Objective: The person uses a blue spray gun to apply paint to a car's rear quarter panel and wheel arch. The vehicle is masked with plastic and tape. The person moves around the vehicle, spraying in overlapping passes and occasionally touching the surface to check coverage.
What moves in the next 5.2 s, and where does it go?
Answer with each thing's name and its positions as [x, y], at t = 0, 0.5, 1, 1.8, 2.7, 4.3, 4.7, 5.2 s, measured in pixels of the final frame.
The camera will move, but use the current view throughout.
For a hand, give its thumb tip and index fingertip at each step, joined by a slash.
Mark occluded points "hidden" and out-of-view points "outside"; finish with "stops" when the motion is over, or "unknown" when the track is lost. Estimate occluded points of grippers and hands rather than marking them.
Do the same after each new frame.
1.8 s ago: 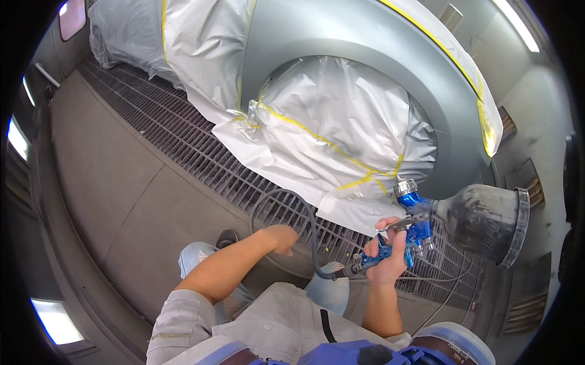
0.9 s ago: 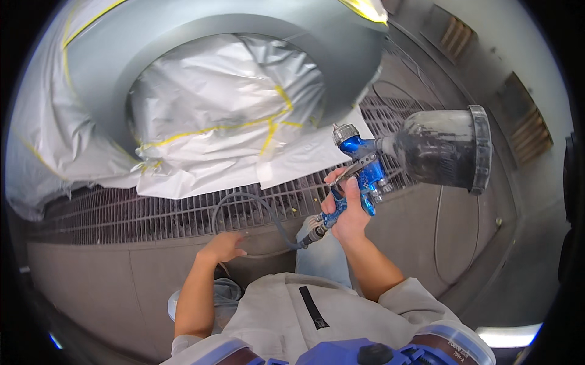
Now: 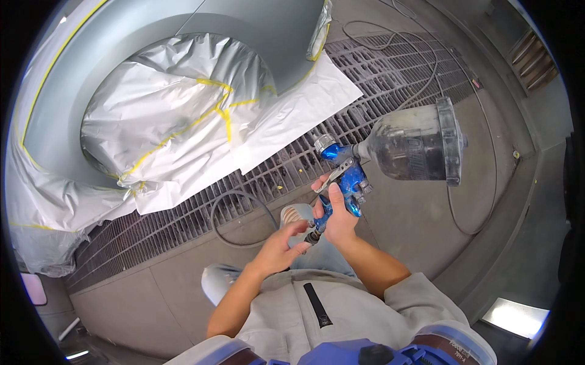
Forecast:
blue spray gun with paint cup: [351, 164] [319, 100] [340, 83] [310, 96] [370, 35] outside outside outside
long air hose: [258, 201] [222, 178] [263, 146] [318, 145] [354, 115] [406, 103] [371, 119] [385, 104]
left hand: [308, 246]/[305, 224] [318, 195]/[314, 194] [340, 154]/[335, 156] [357, 129]/[353, 131] [398, 94]/[400, 94] [411, 108]/[401, 103] [370, 139]/[361, 141] [380, 134]/[372, 135]
right hand: [334, 185]/[326, 178] [293, 122]/[285, 118] [345, 88]/[325, 83] [341, 86]/[329, 92] [394, 46]/[376, 55] outside outside outside

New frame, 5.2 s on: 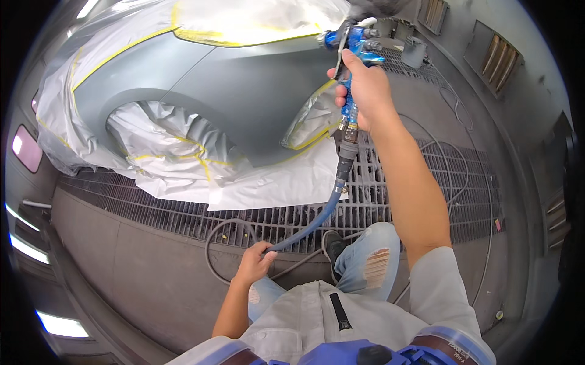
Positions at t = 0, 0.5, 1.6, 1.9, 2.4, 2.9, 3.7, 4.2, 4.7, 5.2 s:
blue spray gun with paint cup: [354, 41] [386, 60] [384, 116] [375, 133] [374, 186] [360, 179] [351, 183] [339, 184] [321, 189] [310, 192]
long air hose: [306, 232] [316, 234] [306, 258] [301, 265] [299, 279] [291, 267] [315, 266] [312, 267] [304, 271] [299, 274]
left hand: [276, 255]/[272, 252] [279, 253]/[273, 249] [276, 265]/[269, 261] [272, 272]/[265, 269] [273, 273]/[264, 266] [266, 268]/[257, 267] [296, 279]/[286, 283] [295, 281]/[284, 285] [288, 284]/[277, 287] [282, 287]/[271, 290]
right hand: [342, 51]/[334, 67] [380, 65]/[365, 76] [380, 129]/[369, 134] [368, 148]/[359, 156] [368, 208]/[352, 198] [357, 192]/[343, 193] [350, 191]/[342, 196] [337, 193]/[331, 199] [319, 200]/[312, 210] [308, 204]/[303, 211]

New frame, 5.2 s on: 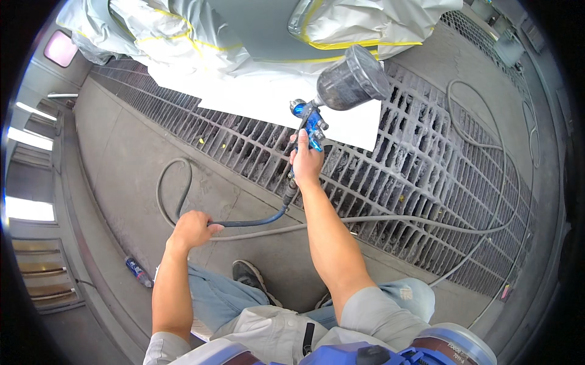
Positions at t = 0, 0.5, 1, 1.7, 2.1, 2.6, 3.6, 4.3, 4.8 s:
blue spray gun with paint cup: [314, 114] [339, 114] [368, 96] [301, 103] [293, 114] [360, 88] [324, 87] [370, 44] hidden
long air hose: [252, 223] [263, 226] [259, 212] [244, 219] [241, 226] [282, 215] [279, 212] [285, 200] [313, 204]
left hand: [220, 230]/[208, 227] [227, 230]/[215, 224] [225, 227]/[213, 223] [211, 231]/[202, 227] [209, 229]/[199, 226] [245, 202]/[241, 194] [241, 206]/[238, 199] [248, 193]/[247, 185] [252, 211]/[249, 200]
right hand: [302, 130]/[293, 138] [331, 128]/[320, 133] [361, 115]/[340, 109] [295, 125]/[282, 123] [283, 132]/[277, 141] [351, 118]/[332, 108] [308, 117]/[301, 121] [344, 74]/[339, 82] unknown

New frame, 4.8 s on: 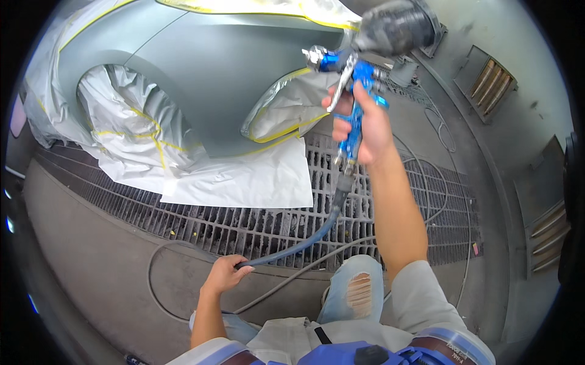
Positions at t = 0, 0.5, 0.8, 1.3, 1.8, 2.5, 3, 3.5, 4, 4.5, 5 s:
blue spray gun with paint cup: [356, 71] [379, 30] [380, 20] [383, 86] [364, 159] [370, 162] [449, 91] [473, 101] [471, 102] [469, 111] [505, 148]
long air hose: [292, 250] [309, 212] [316, 223] [315, 248] [289, 264] [245, 228] [418, 117] [439, 125] [445, 135] [429, 160] [404, 228]
left hand: [253, 269]/[246, 264] [260, 251]/[255, 247] [264, 254]/[259, 248] [266, 263]/[260, 260] [268, 264]/[265, 256] [330, 216]/[342, 231] [378, 288]/[379, 301] outside outside outside unknown
right hand: [359, 83]/[334, 91] [375, 29]/[364, 39] [382, 25]/[360, 34] [380, 94]/[368, 101] [363, 172]/[341, 168] [374, 168]/[357, 168] [465, 109]/[450, 115] [480, 115]/[476, 123] [477, 114]/[473, 126] [474, 132]/[471, 147] [509, 186]/[497, 204]

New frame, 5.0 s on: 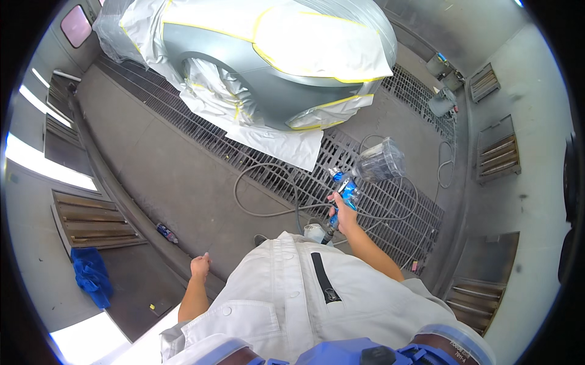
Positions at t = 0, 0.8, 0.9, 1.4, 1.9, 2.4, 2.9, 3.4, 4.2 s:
blue spray gun with paint cup: [347, 184] [347, 177] [346, 176] [345, 172] [345, 172] [347, 169] [338, 163] [272, 134] [203, 81]
long air hose: [292, 181] [292, 178] [293, 179] [295, 175] [298, 174] [298, 171] [288, 164] [233, 150] [152, 125]
left hand: [207, 254]/[209, 261] [225, 258]/[226, 268] [226, 256]/[226, 266] [227, 258]/[231, 269] [228, 256]/[231, 266] [235, 263]/[238, 271] [235, 271]/[240, 278] [180, 246]/[183, 250] [133, 208]/[133, 212]
right hand: [336, 194]/[332, 196] [336, 187]/[331, 188] [335, 186]/[331, 187] [334, 182]/[329, 184] [334, 182]/[330, 182] [336, 178]/[332, 179] [329, 172]/[325, 175] [262, 143]/[259, 146] [190, 89]/[192, 90]

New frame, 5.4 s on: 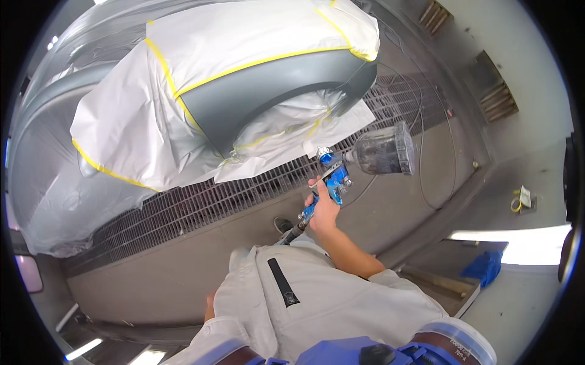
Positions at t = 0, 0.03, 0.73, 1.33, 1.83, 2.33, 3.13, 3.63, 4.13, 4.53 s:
blue spray gun with paint cup: [335, 169] [333, 170] [238, 279] [185, 318] [154, 314] [151, 315] [159, 309] [153, 310] [212, 341] [277, 314]
long air hose: [282, 243] [277, 242] [259, 247] [175, 290] [142, 294] [136, 295] [161, 289] [156, 295] [192, 297] [238, 287]
left hand: [222, 281]/[225, 288] [220, 282]/[222, 289] [142, 230]/[145, 237] [135, 273]/[133, 275] [122, 277]/[121, 278] [124, 268]/[125, 268] [114, 265]/[115, 263] [135, 289]/[140, 280] [180, 291]/[177, 280] [234, 291]/[228, 276]
right hand: [324, 182]/[323, 178] [320, 183]/[319, 179] [221, 277]/[224, 272] [173, 313]/[177, 310] [147, 310]/[152, 308] [144, 310]/[147, 308] [149, 305]/[151, 301] [143, 305]/[147, 302] [192, 336]/[197, 327] [262, 319]/[262, 310]

